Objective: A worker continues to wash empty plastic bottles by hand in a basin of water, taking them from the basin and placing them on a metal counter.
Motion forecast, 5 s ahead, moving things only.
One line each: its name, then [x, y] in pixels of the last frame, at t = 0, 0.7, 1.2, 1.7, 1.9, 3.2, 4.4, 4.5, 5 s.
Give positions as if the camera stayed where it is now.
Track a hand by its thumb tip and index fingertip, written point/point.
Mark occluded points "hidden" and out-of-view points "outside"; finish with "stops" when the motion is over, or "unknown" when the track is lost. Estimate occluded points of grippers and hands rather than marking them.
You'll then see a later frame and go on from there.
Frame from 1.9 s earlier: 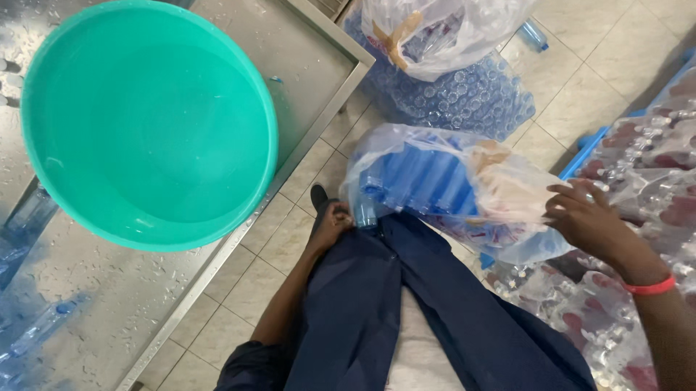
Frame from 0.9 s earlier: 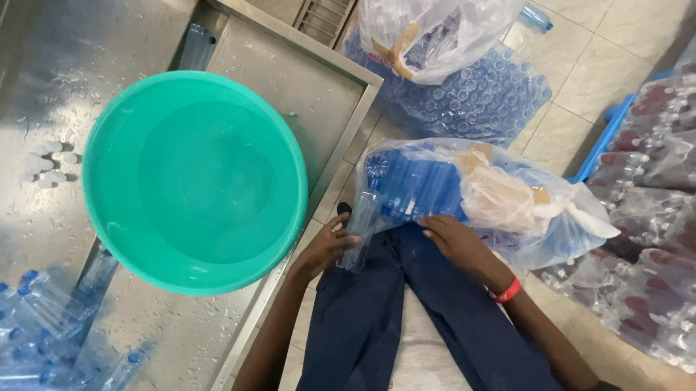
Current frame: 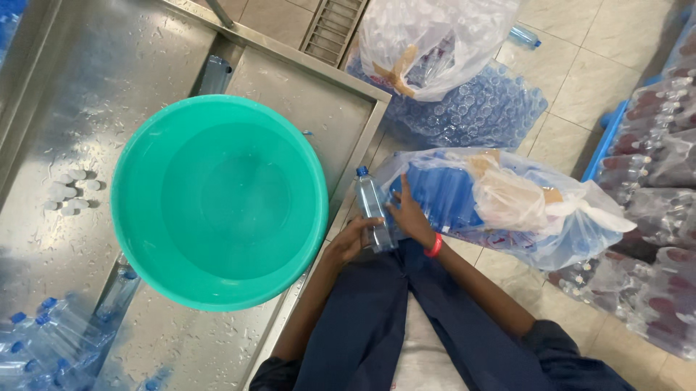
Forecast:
clear blue plastic bottle: [373, 210] [254, 225] [170, 195] stops
clear blue plastic bottle: hidden [291, 203] [208, 171] stops
bunch of clear blue bottles: hidden hidden [434, 202] [442, 201] [443, 198] [429, 199] [418, 226] [387, 225] [237, 215]
left hand: [393, 222]/[388, 218] [278, 248]/[271, 225] [334, 232]/[329, 221] [448, 209]/[406, 188] [454, 207]/[408, 188] [413, 180]/[436, 195] [406, 252]/[391, 225] [377, 263]/[367, 241] [207, 245]/[221, 227]
right hand: [388, 209]/[404, 179] [300, 226]/[296, 207] [433, 218]/[428, 210] [444, 215]/[484, 200] [446, 212]/[490, 200] [442, 225]/[445, 207] [426, 237]/[444, 195] [391, 242]/[420, 186] [263, 242]/[275, 194]

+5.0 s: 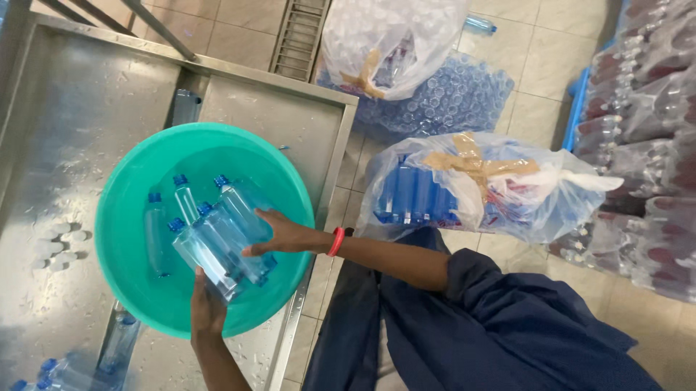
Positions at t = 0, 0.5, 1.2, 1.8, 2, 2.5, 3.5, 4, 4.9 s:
bunch of clear blue bottles: [225, 241] [240, 237] stops
bunch of clear blue bottles: [411, 195] [411, 195] [410, 192] [397, 188] [397, 187] [398, 190] [391, 185] [397, 188] [330, 223]
left hand: [197, 275]/[210, 255] [348, 234]/[349, 222] [408, 202]/[384, 190] [409, 191]/[360, 184] [405, 187]/[364, 179] [411, 185]/[383, 184] [403, 186]/[383, 185] [401, 180]/[384, 175] [347, 255]/[321, 215]
right hand: [249, 260]/[257, 213] [416, 213]/[418, 200] [417, 202]/[435, 188] [399, 188]/[423, 184] [398, 190]/[423, 181] [396, 171]/[425, 176] [421, 177]/[402, 166] [431, 181]/[445, 172] [350, 225]/[329, 208]

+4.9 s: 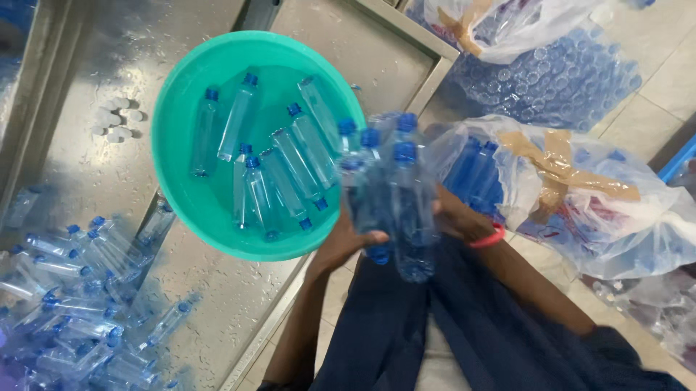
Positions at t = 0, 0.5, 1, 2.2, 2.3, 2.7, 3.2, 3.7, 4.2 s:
bunch of clear blue bottles: [388, 195] [249, 148] [232, 146] hidden hidden hidden hidden hidden hidden
bunch of clear blue bottles: hidden hidden hidden hidden hidden hidden [253, 121] [247, 121] [238, 134]
clear blue plastic bottle: hidden hidden hidden [319, 124] [319, 124] [316, 140] hidden hidden hidden
left hand: [404, 243]/[385, 187] [236, 187]/[206, 177] [257, 220]/[218, 215] [251, 242]/[224, 236] [241, 244]/[217, 236] [210, 207]/[196, 195] [241, 101]/[218, 101] [240, 112]/[235, 120] [220, 128]/[240, 136]
right hand: [410, 206]/[390, 177] [291, 180]/[294, 142] [440, 228]/[433, 217] [332, 140]/[320, 145] [338, 141]/[322, 148] [331, 164]/[311, 127] [238, 81]/[268, 99] [226, 119]/[270, 97] [224, 133]/[254, 89]

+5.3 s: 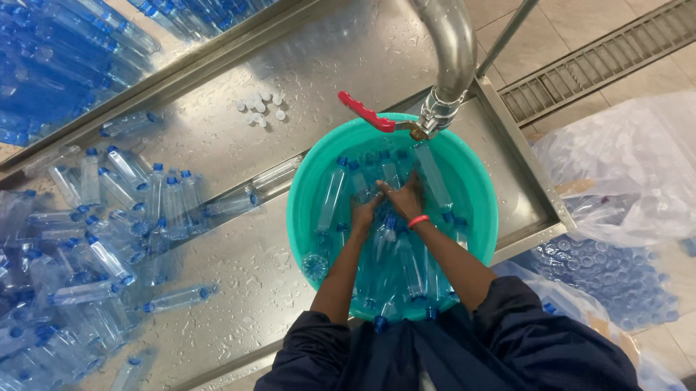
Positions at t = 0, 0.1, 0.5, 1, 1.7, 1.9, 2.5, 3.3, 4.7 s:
bunch of clear blue bottles: [381, 182] [382, 178] [379, 182] [376, 182] [376, 181] [375, 181] [375, 180] [375, 185] [402, 267]
left hand: [393, 185]/[360, 192] [393, 190]/[367, 190] [383, 204]/[389, 200] [385, 196]/[383, 200] [380, 195]/[379, 198] [377, 197]/[381, 194] [374, 197]/[375, 197] [375, 186]/[381, 187] [378, 237]/[380, 233]
right hand: [374, 178]/[414, 168] [374, 179]/[411, 171] [375, 179]/[414, 169] [371, 184]/[414, 167] [371, 184]/[413, 168] [370, 184]/[413, 168] [371, 184]/[412, 166] [367, 183]/[402, 166] [401, 235]/[389, 243]

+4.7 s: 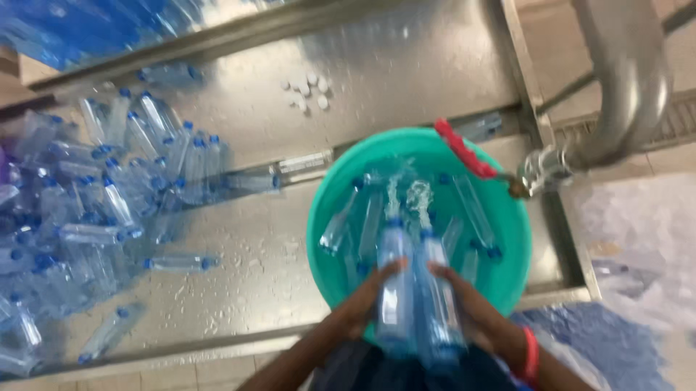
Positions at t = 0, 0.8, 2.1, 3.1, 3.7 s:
bunch of clear blue bottles: [419, 291] [403, 265] [425, 312] [407, 303] [144, 277]
left hand: [403, 256]/[402, 250] [406, 247]/[412, 263] [385, 272]/[408, 270] [370, 277]/[385, 267] [93, 291]/[143, 267]
right hand: [425, 259]/[408, 263] [414, 255]/[400, 269] [449, 280]/[422, 283] [423, 279]/[404, 278] [91, 268]/[155, 235]

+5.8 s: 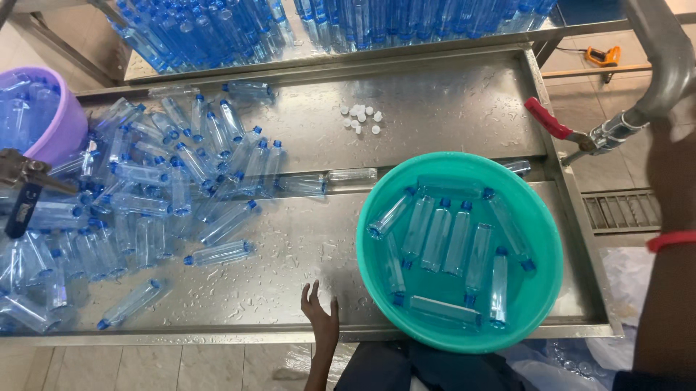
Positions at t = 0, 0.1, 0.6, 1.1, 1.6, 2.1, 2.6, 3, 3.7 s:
clear blue plastic bottle: [507, 226] [507, 226] [507, 226] [511, 218] [474, 244] [477, 256] [461, 236] [446, 231] [449, 237]
clear blue plastic bottle: [477, 262] [477, 262] [477, 262] [477, 262] [477, 262] [494, 248] [509, 236] [495, 245] [482, 237]
left hand: [335, 301]/[319, 284] [338, 296]/[322, 278] [413, 257]/[414, 238] [438, 204]/[431, 183] [415, 242]/[424, 228] [465, 253]/[441, 231] [469, 268]/[456, 223] [470, 252]/[438, 212] [468, 245]/[432, 225]

